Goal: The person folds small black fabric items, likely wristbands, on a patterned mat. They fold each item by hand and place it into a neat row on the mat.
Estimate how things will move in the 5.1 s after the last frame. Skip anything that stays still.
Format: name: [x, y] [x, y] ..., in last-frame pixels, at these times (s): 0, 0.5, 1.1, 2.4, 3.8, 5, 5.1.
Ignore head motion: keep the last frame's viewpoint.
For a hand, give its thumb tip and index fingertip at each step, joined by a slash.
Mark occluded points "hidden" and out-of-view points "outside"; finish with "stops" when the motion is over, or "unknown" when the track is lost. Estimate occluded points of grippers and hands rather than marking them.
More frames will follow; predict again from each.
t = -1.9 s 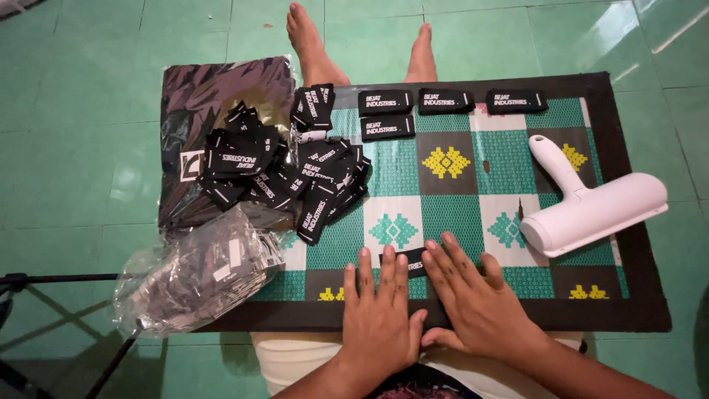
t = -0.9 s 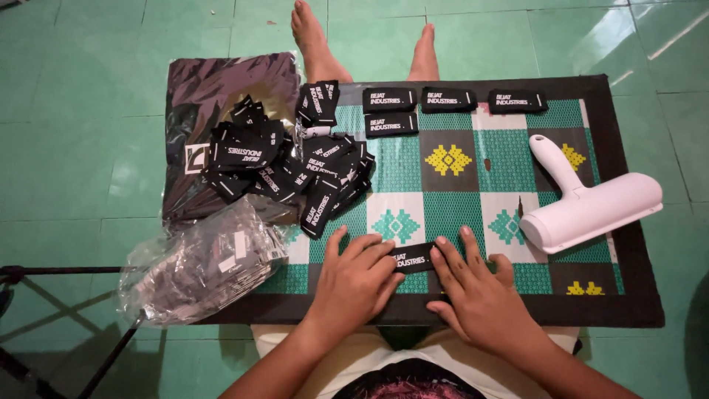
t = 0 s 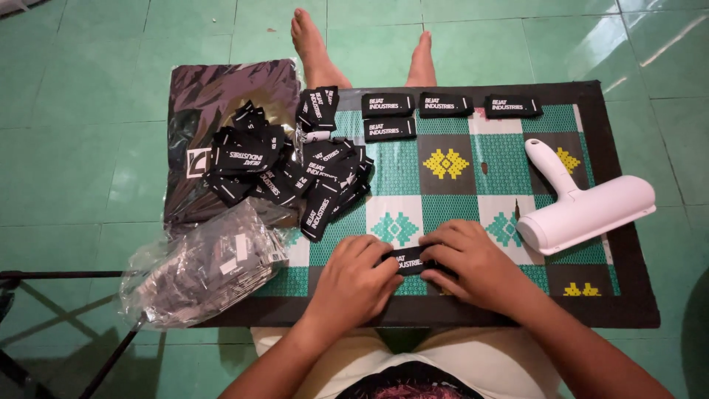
left hand: [400, 274]/[386, 272] [398, 270]/[392, 266] [396, 275]/[388, 269] [402, 280]/[396, 266] [409, 292]/[398, 280] [410, 309]/[402, 251] [415, 309]/[403, 252]
right hand: [422, 275]/[425, 261] [423, 275]/[425, 261] [429, 275]/[430, 260] [426, 274]/[426, 249] [432, 274]/[422, 246] [432, 308]/[423, 258] [433, 305]/[423, 259]

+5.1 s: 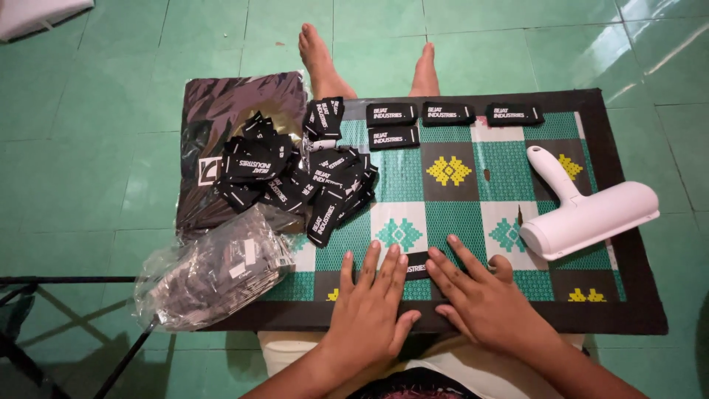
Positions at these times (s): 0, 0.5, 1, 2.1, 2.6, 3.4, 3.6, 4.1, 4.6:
stack of black fabric labels: [414, 266] [415, 267] [415, 266] [419, 266] [420, 265] [422, 261] [425, 221] [429, 194] [431, 186]
left hand: [420, 313]/[407, 256] [421, 314]/[404, 257] [421, 310]/[405, 256] [414, 304]/[407, 255] [416, 302]/[409, 254] [413, 300]/[407, 251] [407, 252]/[399, 211] [407, 194]/[412, 184] [412, 182]/[416, 174]
right hand: [438, 309]/[427, 263] [437, 311]/[427, 263] [443, 311]/[435, 266] [432, 281]/[434, 263] [425, 268]/[434, 256] [430, 263]/[436, 260] [438, 229]/[440, 226] [444, 201]/[441, 193] [440, 192]/[437, 182]

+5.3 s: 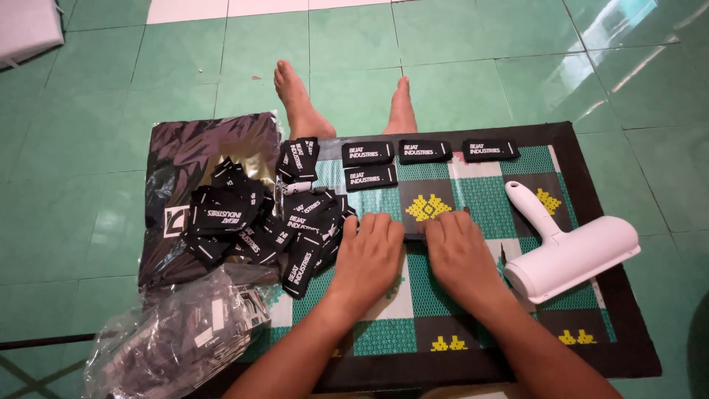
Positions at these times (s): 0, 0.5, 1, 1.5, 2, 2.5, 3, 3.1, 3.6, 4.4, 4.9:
stack of black fabric labels: [414, 237] [415, 238] [414, 234] [420, 203] [429, 176] [423, 177] stops
left hand: [393, 238]/[391, 241] [393, 238]/[391, 244] [384, 235]/[390, 233] [398, 213]/[393, 189] [392, 196]/[398, 171] [414, 190]/[413, 172] [413, 188]/[412, 177] [414, 189]/[413, 177] [412, 187]/[413, 179] [446, 211]/[413, 176] [448, 214]/[414, 174]
right hand: [429, 234]/[429, 230] [432, 235]/[433, 232] [430, 235]/[420, 229] [443, 204]/[444, 198] [447, 165]/[448, 165] [439, 168]/[443, 164] [441, 169]/[447, 163] [444, 170]/[452, 163] [440, 188]/[439, 176] [444, 183]/[439, 167] [450, 185]/[445, 167]

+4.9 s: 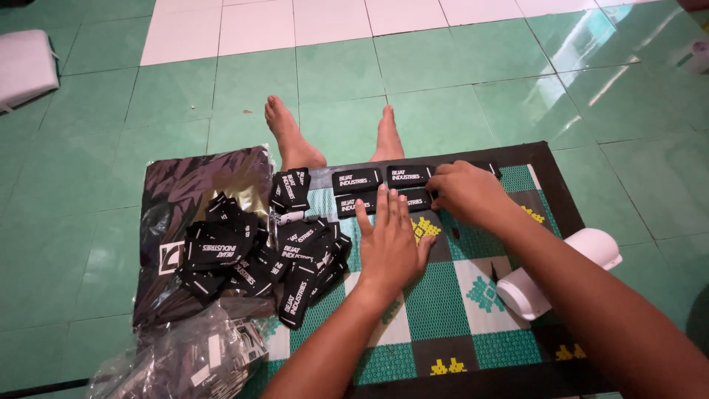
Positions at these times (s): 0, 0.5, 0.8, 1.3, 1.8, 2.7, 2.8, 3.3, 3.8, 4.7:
left hand: [437, 235]/[402, 198] [434, 242]/[418, 214] [409, 217]/[410, 208] [403, 212]/[401, 200] [400, 212]/[399, 197] [405, 219]/[409, 205] [407, 221]/[410, 205] [412, 230]/[409, 205] [413, 238]/[406, 205] [333, 349]/[332, 325]
right hand: [437, 206]/[431, 190] [436, 209]/[435, 193] [435, 206]/[433, 190] [437, 204]/[434, 192] [436, 205]/[433, 191] [438, 206]/[434, 193] [440, 206]/[434, 191] [427, 230]/[423, 193] [423, 235]/[423, 197] [297, 194]/[288, 158]

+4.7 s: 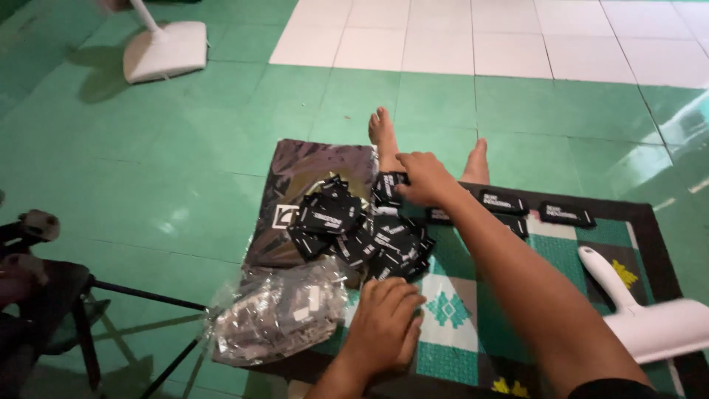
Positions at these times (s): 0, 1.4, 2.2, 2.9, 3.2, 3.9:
loose bunch of black fabric labels: [390, 188] [482, 274] [474, 256] [467, 255] [443, 240] [466, 250]
left hand: [421, 319]/[422, 299] [478, 276]/[476, 273] [470, 262]/[469, 257] [481, 262]/[466, 251] [461, 241]/[449, 236] [472, 257]/[468, 266]
right hand: [398, 188]/[397, 156] [482, 288]/[491, 252] [497, 258]/[500, 237] [494, 260]/[500, 237] [496, 264]/[502, 244] [509, 258]/[505, 251]

